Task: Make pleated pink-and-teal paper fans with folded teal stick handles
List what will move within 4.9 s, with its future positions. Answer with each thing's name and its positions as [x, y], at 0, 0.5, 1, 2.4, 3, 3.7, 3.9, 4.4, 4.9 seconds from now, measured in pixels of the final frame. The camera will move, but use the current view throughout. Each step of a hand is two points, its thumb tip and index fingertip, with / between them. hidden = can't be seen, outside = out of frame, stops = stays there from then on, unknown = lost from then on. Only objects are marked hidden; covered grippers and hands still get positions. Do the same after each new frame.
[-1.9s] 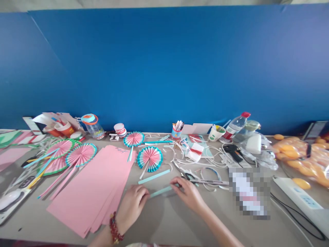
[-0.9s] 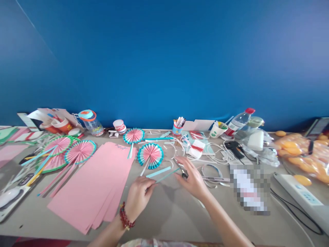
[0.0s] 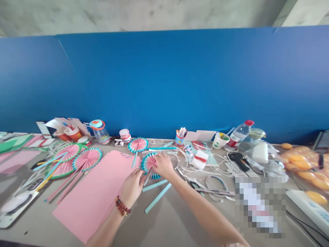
pleated pink-and-teal paper fan: [152, 165] [152, 164] [160, 170] [165, 179] [163, 188] [159, 190] [163, 191] [168, 205] [171, 207]
left hand: [143, 175]/[145, 174] [143, 176]/[145, 178] [153, 173]/[150, 157] [161, 182]/[162, 175] [159, 181]/[158, 183] [157, 184]/[158, 188] [157, 186]/[158, 187] [159, 192]/[164, 184] [156, 194]/[159, 197]
right hand: [154, 163]/[154, 159] [155, 163]/[153, 161] [161, 165]/[162, 165] [164, 181]/[165, 173] [164, 182]/[166, 181] [166, 186]/[167, 184] [164, 186]/[165, 187] [164, 188]/[166, 190] [162, 195]/[164, 197]

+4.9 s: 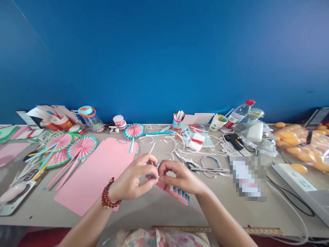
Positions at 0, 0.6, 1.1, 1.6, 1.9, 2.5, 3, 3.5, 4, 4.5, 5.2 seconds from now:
pleated pink-and-teal paper fan: [169, 189] [163, 186] [163, 187] [163, 186] [164, 185] [165, 178] [159, 180] [142, 166] [142, 164] [154, 167] [160, 180]
folded teal paper stick: [152, 184] [152, 184] [152, 184] [152, 184] [152, 184] [152, 184] [153, 183] [153, 182] [161, 187] [165, 164] [173, 167]
white tape backing strip: hidden hidden hidden hidden hidden [173, 171] [190, 159] hidden hidden hidden hidden
left hand: [154, 178]/[156, 180] [155, 178]/[155, 181] [157, 181]/[157, 185] [157, 180]/[157, 183] [157, 180]/[158, 183] [146, 179]/[147, 182] [137, 181]/[139, 183] [124, 173]/[125, 172] [127, 175]/[128, 174] [143, 185]/[147, 185] [145, 190]/[149, 185]
right hand: [160, 178]/[162, 180] [164, 179]/[162, 181] [163, 179]/[164, 184] [163, 179]/[162, 183] [164, 178]/[163, 182] [181, 167]/[180, 172] [203, 153]/[201, 157] [164, 177]/[159, 174] [160, 186]/[157, 183] [166, 167]/[168, 169] [170, 159]/[171, 159]

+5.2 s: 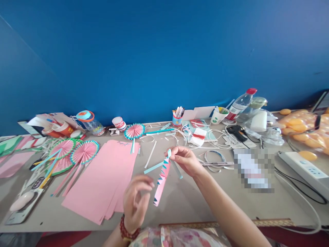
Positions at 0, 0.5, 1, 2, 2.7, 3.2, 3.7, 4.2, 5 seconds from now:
pleated pink-and-teal paper fan: [162, 179] [165, 185] [170, 185] [155, 166] [154, 164] stops
folded teal paper stick: [175, 165] [175, 168] [171, 163] [177, 190] [175, 194] stops
left hand: [148, 191]/[152, 185] [165, 179]/[163, 155] [169, 179]/[159, 154] [154, 166]/[147, 161] [154, 164]/[146, 160] stops
right hand: [171, 157]/[172, 157] [169, 158]/[170, 158] [168, 156]/[168, 156] [170, 182]/[166, 181] [165, 176]/[158, 173] [164, 174]/[158, 172] [164, 173]/[158, 171] [164, 173]/[157, 171] [165, 173]/[161, 169]

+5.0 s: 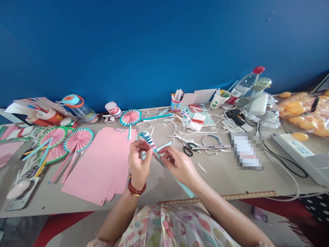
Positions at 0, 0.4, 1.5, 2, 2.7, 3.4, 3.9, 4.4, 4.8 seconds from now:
pleated pink-and-teal paper fan: [153, 148] [153, 145] [152, 144] [153, 146] [149, 143] [148, 151] [148, 151] [147, 154] [152, 148]
folded teal paper stick: [175, 176] [175, 175] [169, 170] [174, 176] [169, 169] hidden hidden hidden hidden
right hand: [163, 158]/[160, 154] [162, 157]/[161, 154] [160, 167]/[157, 147] [159, 157]/[155, 143] [160, 162]/[156, 142] [156, 165]/[158, 146] [157, 161]/[159, 153] [161, 155]/[160, 158] [162, 151]/[163, 154]

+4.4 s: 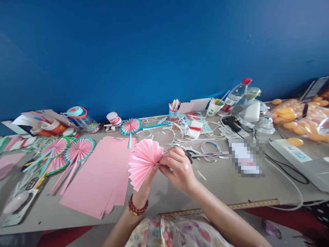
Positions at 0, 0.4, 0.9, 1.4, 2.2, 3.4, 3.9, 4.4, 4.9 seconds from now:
pleated pink-and-teal paper fan: [147, 162] [151, 156] [152, 152] [153, 150] [152, 149] [163, 175] [164, 180] [166, 182] [161, 185]
folded teal paper stick: hidden hidden hidden hidden hidden [180, 198] [187, 193] [186, 172] [179, 169]
folded teal paper stick: hidden hidden hidden hidden hidden [151, 155] [168, 153] [167, 150] [167, 150]
left hand: [156, 166]/[154, 163] [159, 184]/[160, 184] [154, 164]/[159, 162] [155, 161]/[159, 164] [149, 158]/[154, 158] [156, 178]/[160, 174] [151, 180]/[149, 173] [166, 177]/[165, 160] [153, 173]/[151, 160]
right hand: [159, 163]/[159, 165] [161, 159]/[162, 162] [159, 163]/[163, 167] [161, 163]/[164, 165] [172, 159]/[175, 162] [163, 152]/[162, 153] [180, 162]/[173, 149] [181, 181]/[179, 177] [167, 191]/[164, 185]

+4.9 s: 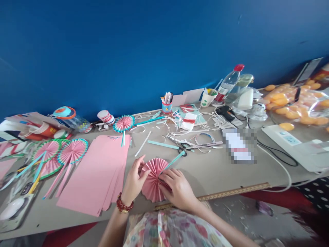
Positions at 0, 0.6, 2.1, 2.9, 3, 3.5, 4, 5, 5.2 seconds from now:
pleated pink-and-teal paper fan: [156, 179] [151, 169] [151, 171] [151, 170] [152, 168] [151, 172] [155, 172] [157, 167] [157, 168]
folded teal paper stick: [173, 162] [157, 148] [133, 168] [133, 202] [130, 199] [124, 180] [129, 198] [161, 204] [175, 205]
left hand: [148, 169]/[145, 156] [141, 169]/[138, 153] [152, 172]/[154, 165] [151, 186]/[152, 169] [146, 189]/[152, 169] [127, 164]/[150, 167] [155, 168]/[154, 162] [156, 162]/[154, 165] [155, 160]/[153, 165]
right hand: [162, 184]/[159, 179] [164, 175]/[159, 173] [162, 167]/[161, 166] [163, 164]/[158, 165] [163, 163]/[158, 164] [162, 165]/[157, 167] [162, 164]/[159, 168] [162, 165]/[157, 167] [161, 163]/[158, 165]

